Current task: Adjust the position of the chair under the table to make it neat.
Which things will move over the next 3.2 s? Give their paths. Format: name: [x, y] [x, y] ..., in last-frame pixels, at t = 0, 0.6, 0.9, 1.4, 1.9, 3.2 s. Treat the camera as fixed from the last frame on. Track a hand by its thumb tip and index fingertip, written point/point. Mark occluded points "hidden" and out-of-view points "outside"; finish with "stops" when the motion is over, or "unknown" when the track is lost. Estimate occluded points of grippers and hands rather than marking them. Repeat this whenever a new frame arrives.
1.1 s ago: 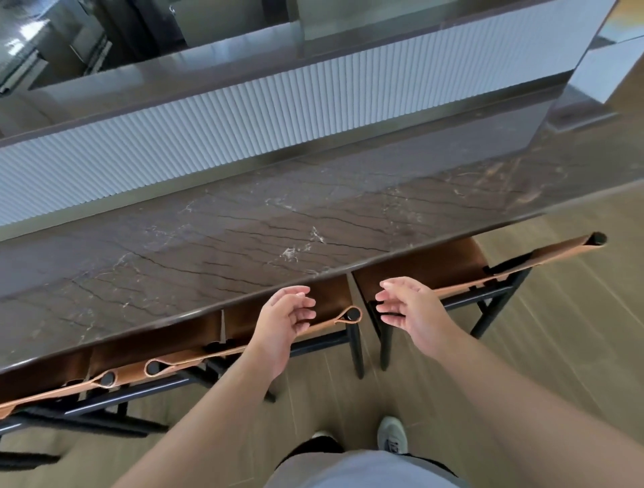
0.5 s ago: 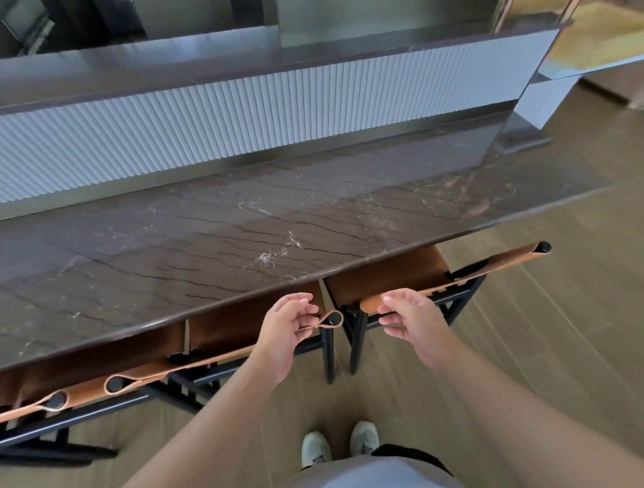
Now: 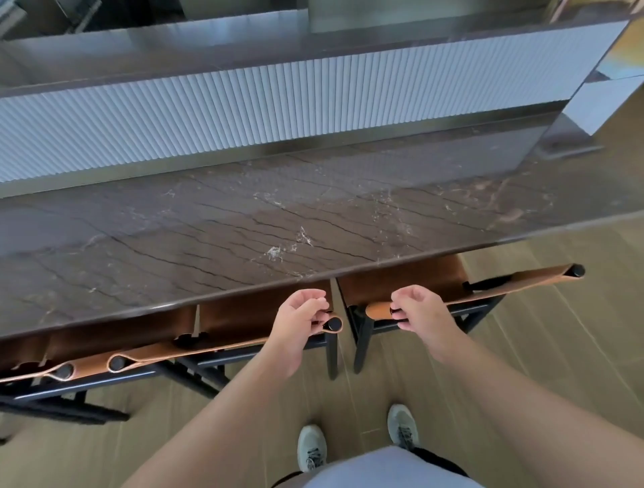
brown leather chair with black frame: [438, 294] [457, 288] [454, 287] [452, 289] [443, 291] [456, 288]
left hand: [322, 305]/[327, 296] [343, 324]/[341, 312] [341, 320]/[339, 313] [341, 322]/[338, 313] [341, 321]/[337, 311] [353, 301]/[340, 290]
right hand: [393, 296]/[390, 297] [397, 322]/[390, 301] [403, 333]/[401, 314] [390, 319]/[390, 311] [382, 318]/[377, 305] [389, 314]/[376, 295]

